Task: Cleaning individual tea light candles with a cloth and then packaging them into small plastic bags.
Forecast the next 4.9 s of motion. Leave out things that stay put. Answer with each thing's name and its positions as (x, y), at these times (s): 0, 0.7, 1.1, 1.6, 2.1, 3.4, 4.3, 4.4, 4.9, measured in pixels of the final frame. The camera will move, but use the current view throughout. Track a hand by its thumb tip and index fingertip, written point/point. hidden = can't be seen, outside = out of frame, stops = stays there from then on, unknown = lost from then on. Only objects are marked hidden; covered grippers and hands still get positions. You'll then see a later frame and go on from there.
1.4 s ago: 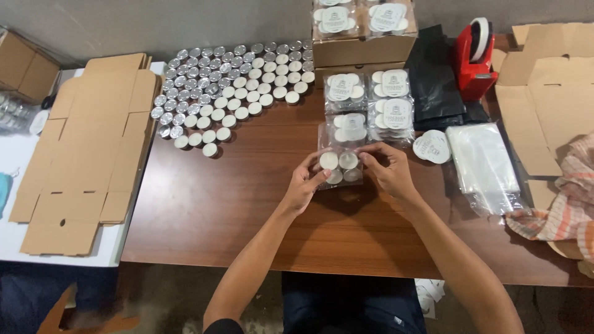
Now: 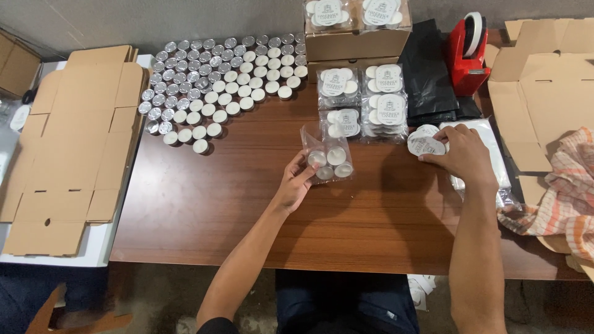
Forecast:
clear plastic bag of tea lights: (329, 161) (330, 163) (336, 166) (338, 166) (338, 169) (340, 170) (331, 164) (331, 163) (344, 169)
white printed paper label: (426, 145) (451, 126) (389, 116) (337, 143) (340, 165) (339, 168) (331, 164) (330, 162) (345, 169)
left hand: (317, 164)/(320, 149) (318, 165)/(321, 150) (324, 171)/(329, 156) (325, 170)/(329, 156) (332, 170)/(339, 157) (336, 184)/(337, 156) (325, 172)/(325, 148) (326, 173)/(323, 148) (325, 164)/(333, 154)
right hand: (422, 157)/(437, 140) (463, 127)/(460, 121) (405, 111)/(402, 95) (349, 132)/(338, 124) (344, 152)/(345, 150) (341, 160)/(337, 151) (374, 120)/(370, 108) (359, 146)/(350, 142) (355, 152)/(353, 146)

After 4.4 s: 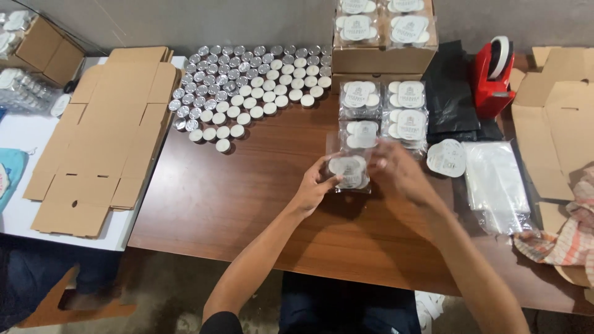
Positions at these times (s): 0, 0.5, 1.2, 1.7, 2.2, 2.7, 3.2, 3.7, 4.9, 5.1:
clear plastic bag of tea lights: (349, 171) (362, 178) (362, 176) (359, 170) (359, 172) (359, 176) stops
white printed paper label: (349, 170) (362, 178) (362, 176) hidden hidden hidden hidden hidden (357, 172) (360, 176)
left hand: (344, 181)/(342, 156) (343, 171)/(351, 162) (347, 176)/(348, 161) (341, 171)/(341, 164) (337, 172)/(342, 167) (338, 174)/(340, 178) (338, 174)/(338, 183) (334, 172)/(333, 179) (351, 178)/(347, 170) (354, 181)/(351, 174)
right hand: (380, 156)/(370, 151) (374, 162)/(373, 156) (375, 161)/(369, 157) (373, 169)/(375, 162) (378, 165)/(380, 167) (380, 166)/(384, 178) (381, 170)/(388, 156) (369, 182)/(370, 173) (381, 168)/(390, 146) (474, 128)/(477, 124)

